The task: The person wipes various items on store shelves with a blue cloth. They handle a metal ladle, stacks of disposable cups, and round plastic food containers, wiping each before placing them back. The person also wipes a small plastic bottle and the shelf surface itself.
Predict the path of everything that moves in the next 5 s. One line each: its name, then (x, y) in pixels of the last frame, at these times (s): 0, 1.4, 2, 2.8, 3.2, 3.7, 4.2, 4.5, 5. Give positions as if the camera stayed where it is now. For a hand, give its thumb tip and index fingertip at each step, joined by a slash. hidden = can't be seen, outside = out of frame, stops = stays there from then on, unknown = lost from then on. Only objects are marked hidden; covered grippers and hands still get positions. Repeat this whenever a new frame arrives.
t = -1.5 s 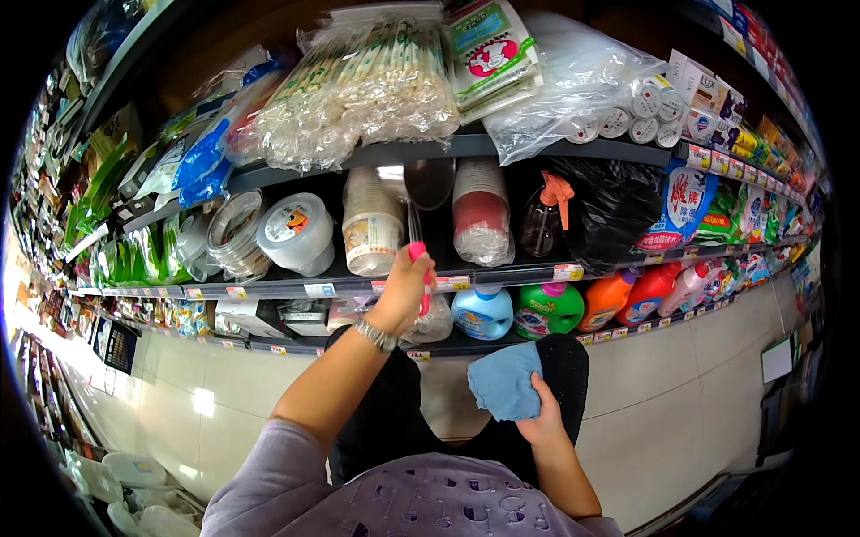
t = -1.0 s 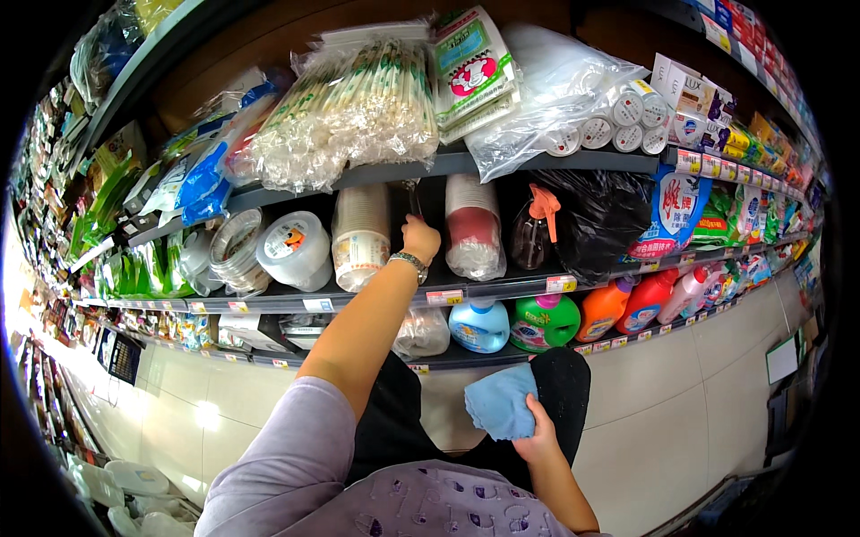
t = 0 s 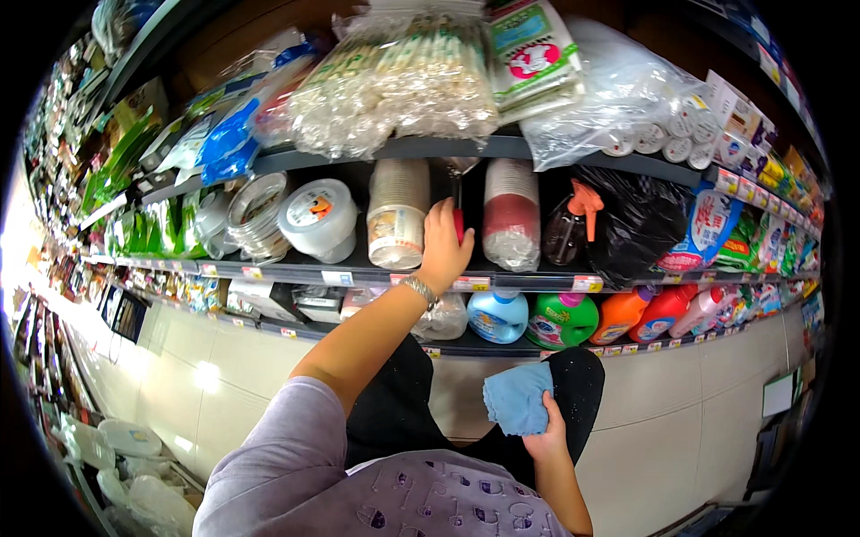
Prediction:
blue cleaning cloth: (517, 397) (435, 247) (469, 334) (467, 379) (475, 364) (464, 387) (449, 368) (414, 221) (424, 194)
wrapped stack of disposable paper cups: (398, 212) (392, 219) (398, 267) (385, 294) (377, 324) (373, 368) (308, 374) (240, 342) (238, 311)
left hand: (467, 232)/(449, 202) (388, 232)/(390, 237) (358, 294)/(401, 300) (360, 364)/(387, 327) (359, 375)/(374, 325) (335, 363)/(383, 349) (281, 419)/(319, 397) (232, 405)/(262, 361) (247, 375)/(272, 341)
right hand: (547, 393)/(529, 382) (437, 241)/(433, 235) (472, 336)/(462, 320) (476, 380)/(465, 362) (481, 366)/(466, 348) (467, 396)/(457, 369) (473, 350)/(461, 342) (422, 247)/(419, 230) (397, 215)/(394, 205)

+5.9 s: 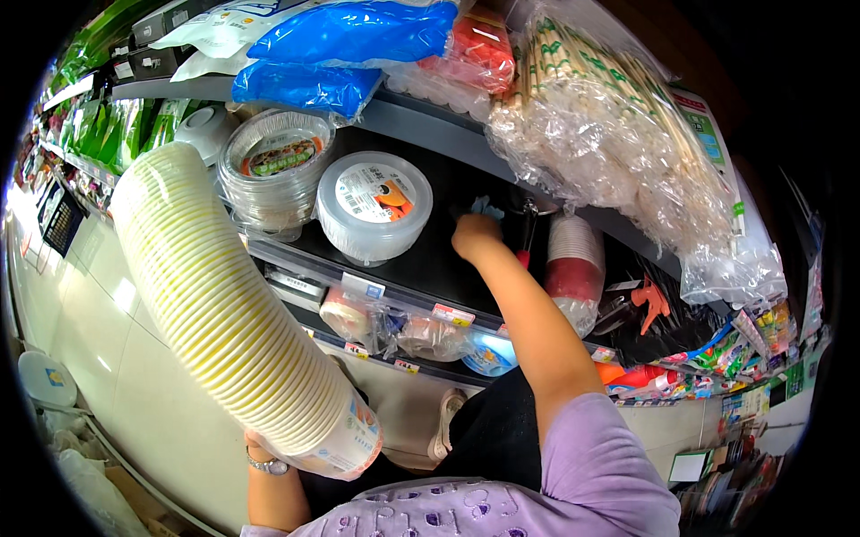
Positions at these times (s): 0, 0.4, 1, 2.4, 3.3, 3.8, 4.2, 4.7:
blue cleaning cloth: (482, 211) (467, 236) hidden (516, 404) (497, 328) (495, 353) (489, 358) (448, 374)
wrapped stack of disposable paper cups: (228, 315) (228, 318) (226, 293) (520, 473) (531, 277) (517, 261) (517, 269) (514, 269)
left hand: (239, 405)/(268, 356) (240, 401)/(267, 354) (235, 391)/(259, 350) (386, 478)/(406, 416) (454, 298)/(440, 236) (424, 270)/(453, 235) (426, 276)/(447, 239) (323, 190)/(316, 203)
right hand: (462, 234)/(465, 233) (460, 261)/(459, 246) (446, 156)/(446, 143) (535, 415)/(522, 392) (510, 330)/(495, 316) (508, 361)/(495, 345) (507, 366)/(494, 349) (468, 372)/(464, 360)

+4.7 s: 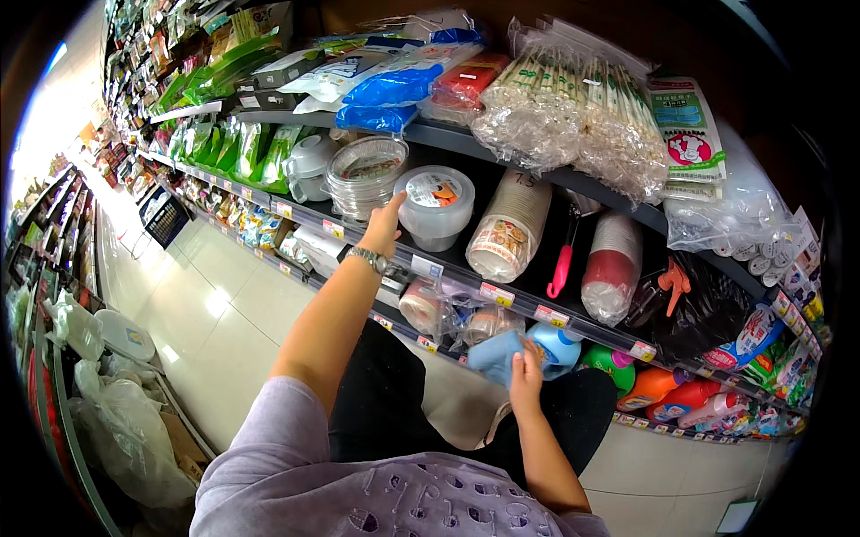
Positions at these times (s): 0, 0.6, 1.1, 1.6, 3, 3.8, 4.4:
blue cleaning cloth: (496, 357) (485, 366) (491, 337) (489, 207) (486, 358) (499, 340) (508, 333)
round plastic food containers with orange label: (435, 204) (438, 206) (441, 209) (434, 222) (459, 349) (458, 354) (457, 364)
left hand: (402, 193)/(399, 206) (408, 198)/(408, 219) (409, 208)/(413, 218) (396, 228)/(408, 227) (444, 367)/(433, 344) (429, 373)/(425, 341) (416, 368)/(448, 362)
right hand: (514, 356)/(512, 347) (496, 369)/(493, 370) (514, 330)/(504, 331) (499, 216)/(491, 211) (495, 360)/(515, 334) (503, 371)/(495, 349) (512, 349)/(507, 334)

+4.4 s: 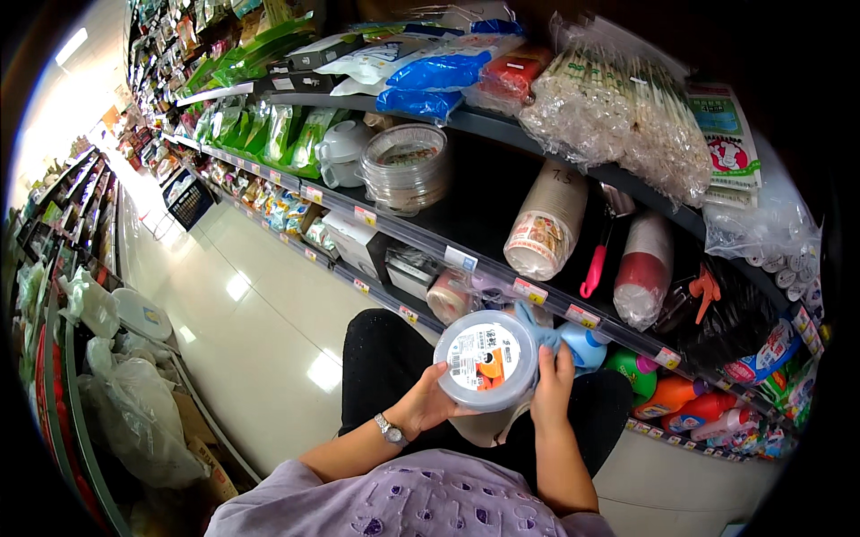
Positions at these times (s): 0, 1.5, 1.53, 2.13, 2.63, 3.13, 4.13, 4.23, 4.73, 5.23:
blue cleaning cloth: (539, 330) (486, 378) (485, 378) (493, 381) (491, 386) (532, 358) (497, 351) (513, 341) (468, 357) (505, 374)
round plastic food containers with orange label: (486, 360) (485, 199) stops
wrapped pack of round foil pans: (404, 153) (404, 153) (404, 153) (407, 154) (402, 147) (397, 248) (472, 329) (475, 335) (454, 318) (412, 200)
left hand: (445, 362)/(476, 357) (460, 187)/(451, 202) (459, 187)/(451, 202) (371, 177)/(359, 189) (364, 155)/(364, 156) (330, 283)/(332, 283) (413, 366)/(413, 370) (417, 372)/(416, 376) (387, 348)/(387, 353) (335, 227)/(347, 221)
right hand: (543, 347)/(538, 331) (498, 382)/(495, 365) (497, 382)/(495, 365) (503, 382)/(501, 368) (503, 383)/(501, 370) (548, 365)/(548, 348) (489, 377)/(483, 362) (501, 359)/(498, 345) (474, 382)/(467, 363) (522, 376)/(520, 356)

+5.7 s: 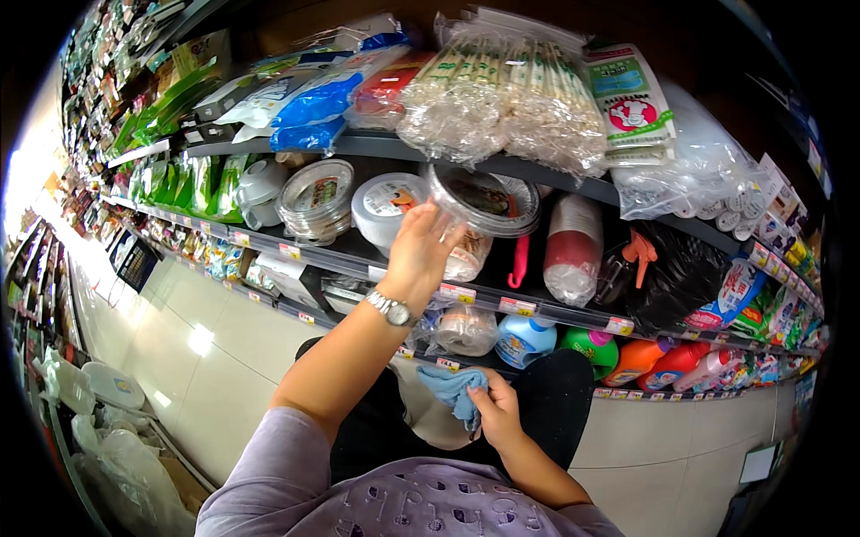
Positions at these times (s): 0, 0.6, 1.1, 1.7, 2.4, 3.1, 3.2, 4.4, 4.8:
wrapped pack of round foil pans: (484, 197) (504, 217) stops
left hand: (430, 206)/(430, 208) (480, 245)/(472, 235) (465, 252)/(454, 242) outside/(568, 525) outside/(558, 520) outside outside (304, 209)/(293, 225) (296, 191)/(290, 198)

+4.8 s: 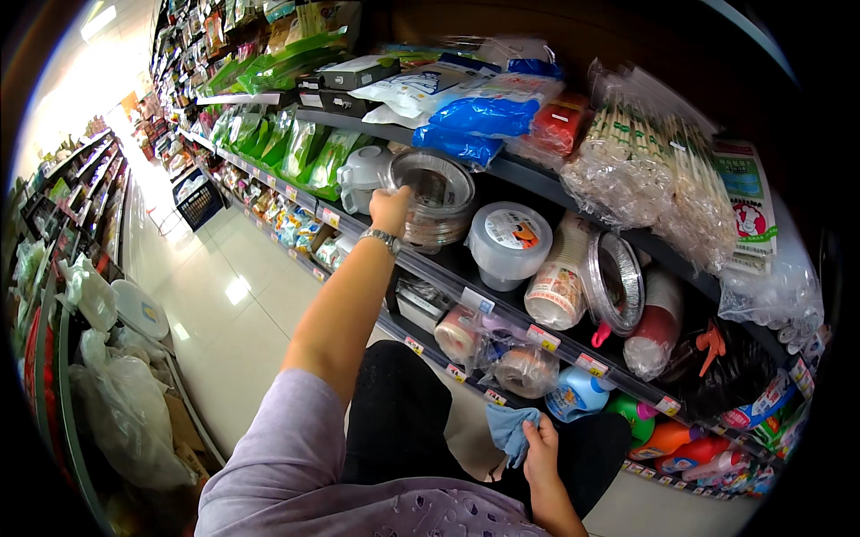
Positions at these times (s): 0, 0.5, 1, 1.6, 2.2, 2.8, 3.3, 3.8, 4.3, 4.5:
blue cleaning cloth: (511, 430) (529, 408) (521, 384) (550, 406) (595, 427) (623, 341) (613, 351) (594, 422) (575, 409) (563, 423)
wrapped pack of round foil pans: (431, 185) (445, 313) (520, 389) (534, 383) (637, 344) (631, 282) (620, 275) (622, 297) stops
pack of brown paper bowls with clear lids: (435, 230) (435, 230) (435, 230) (435, 230) (435, 230) (435, 230) (435, 230) (437, 211) (430, 215) (420, 224)
left hand: (408, 189)/(398, 193) (395, 350)/(377, 350) (467, 433)/(451, 426) (467, 423)/(464, 403) (588, 388)/(582, 381) (523, 371)/(526, 351) (474, 331)/(475, 316) (405, 223)/(404, 229) (387, 217)/(389, 217) (373, 213)/(373, 214)
right hand: (526, 422)/(523, 413) (544, 415)/(548, 396) (518, 399)/(519, 376) (545, 428)/(552, 413) (597, 424)/(617, 400) (632, 318)/(648, 300) (612, 333)/(631, 302) (601, 403)/(623, 382) (604, 377)/(597, 372) (591, 390)/(584, 386)

